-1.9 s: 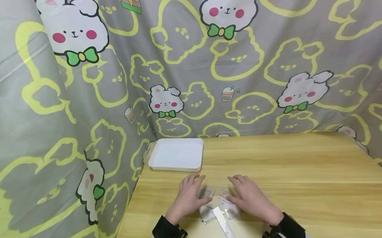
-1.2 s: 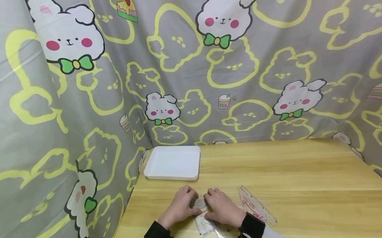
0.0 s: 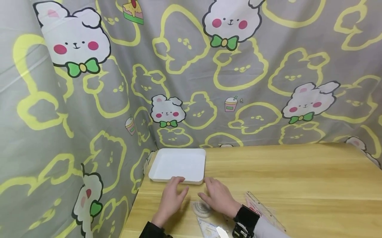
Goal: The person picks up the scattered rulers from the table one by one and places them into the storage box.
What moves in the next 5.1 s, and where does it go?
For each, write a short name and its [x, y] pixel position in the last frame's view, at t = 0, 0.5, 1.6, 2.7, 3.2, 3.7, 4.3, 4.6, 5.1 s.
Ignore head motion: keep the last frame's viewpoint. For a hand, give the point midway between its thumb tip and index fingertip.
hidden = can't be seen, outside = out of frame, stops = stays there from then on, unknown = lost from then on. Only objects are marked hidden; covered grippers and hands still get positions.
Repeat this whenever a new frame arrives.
white plastic tray: [178, 165] [178, 165] [179, 165] [185, 167] [192, 168] [200, 168] [212, 168] [220, 168] [230, 166]
left hand: [191, 184] [172, 171] [157, 172] [164, 174] [169, 173] [176, 174] [187, 175] [194, 175] [204, 173]
right hand: [205, 189] [206, 175] [208, 169] [214, 171] [222, 171] [232, 172] [245, 171] [253, 171] [264, 171]

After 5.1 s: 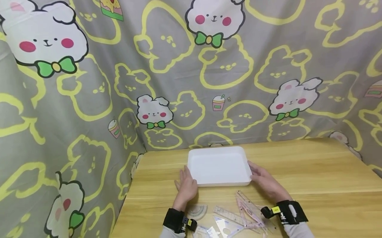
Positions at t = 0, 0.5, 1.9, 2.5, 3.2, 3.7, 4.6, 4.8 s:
clear protractor: [198, 211] [198, 211] [199, 209] [200, 203] [217, 193] [230, 175] [246, 172] [247, 172]
left hand: [194, 174] [198, 169] [200, 216] [202, 208] [221, 192] [233, 175] [248, 172] [247, 173]
right hand: [253, 169] [260, 164] [205, 217] [204, 209] [224, 191] [236, 172] [248, 166] [249, 168]

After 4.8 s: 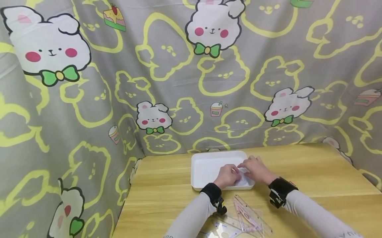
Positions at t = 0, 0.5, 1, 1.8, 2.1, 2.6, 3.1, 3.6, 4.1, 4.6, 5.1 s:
short clear straight ruler: [230, 221] [230, 221] [230, 221] [230, 221] [227, 220] [223, 219] [220, 218] [220, 214] [218, 200] [221, 183] [219, 178]
left hand: [244, 176] [243, 178] [243, 177] [235, 203] [226, 213] [220, 219] [218, 214] [224, 216] [219, 199] [220, 182] [219, 176]
right hand: [246, 172] [246, 174] [243, 172] [229, 199] [228, 215] [233, 223] [232, 224] [227, 219] [226, 201] [231, 182] [229, 176]

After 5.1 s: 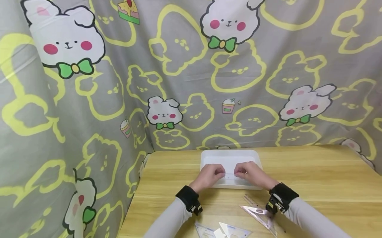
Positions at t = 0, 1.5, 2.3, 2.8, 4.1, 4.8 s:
small clear blue-marked set square: [234, 233] [234, 233] [234, 233] [234, 233] [235, 233] [236, 225]
left hand: [229, 175] [231, 180] [235, 186] [239, 216] [240, 237] [241, 224]
right hand: [239, 176] [241, 180] [241, 189] [240, 218] [242, 237] [243, 231]

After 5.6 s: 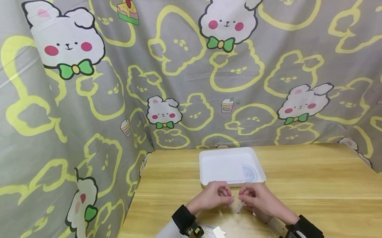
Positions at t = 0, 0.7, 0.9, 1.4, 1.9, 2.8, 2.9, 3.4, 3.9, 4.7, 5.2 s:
small clear blue-marked set square: [235, 200] [235, 177] [236, 174] [236, 171] [235, 171] [239, 173] stops
left hand: [237, 199] [238, 178] [239, 174] [237, 169] [234, 170] [239, 174] [239, 173] [239, 173] [237, 175] [258, 210] [265, 219]
right hand: [243, 198] [243, 168] [244, 165] [242, 160] [240, 162] [245, 164] [246, 164] [247, 165] [251, 172] [264, 205] [268, 218]

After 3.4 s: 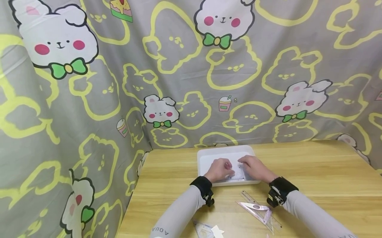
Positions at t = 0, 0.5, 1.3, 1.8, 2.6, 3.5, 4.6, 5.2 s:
clear pink set square: [259, 212] [259, 212] [259, 212] [261, 213] [261, 212] [250, 197] [224, 167] [225, 167]
left hand: [237, 171] [235, 173] [256, 209] [263, 217] [261, 218] [247, 198] [227, 161] [227, 161]
right hand: [245, 163] [249, 171] [262, 204] [266, 217] [265, 217] [257, 190] [231, 175] [230, 168]

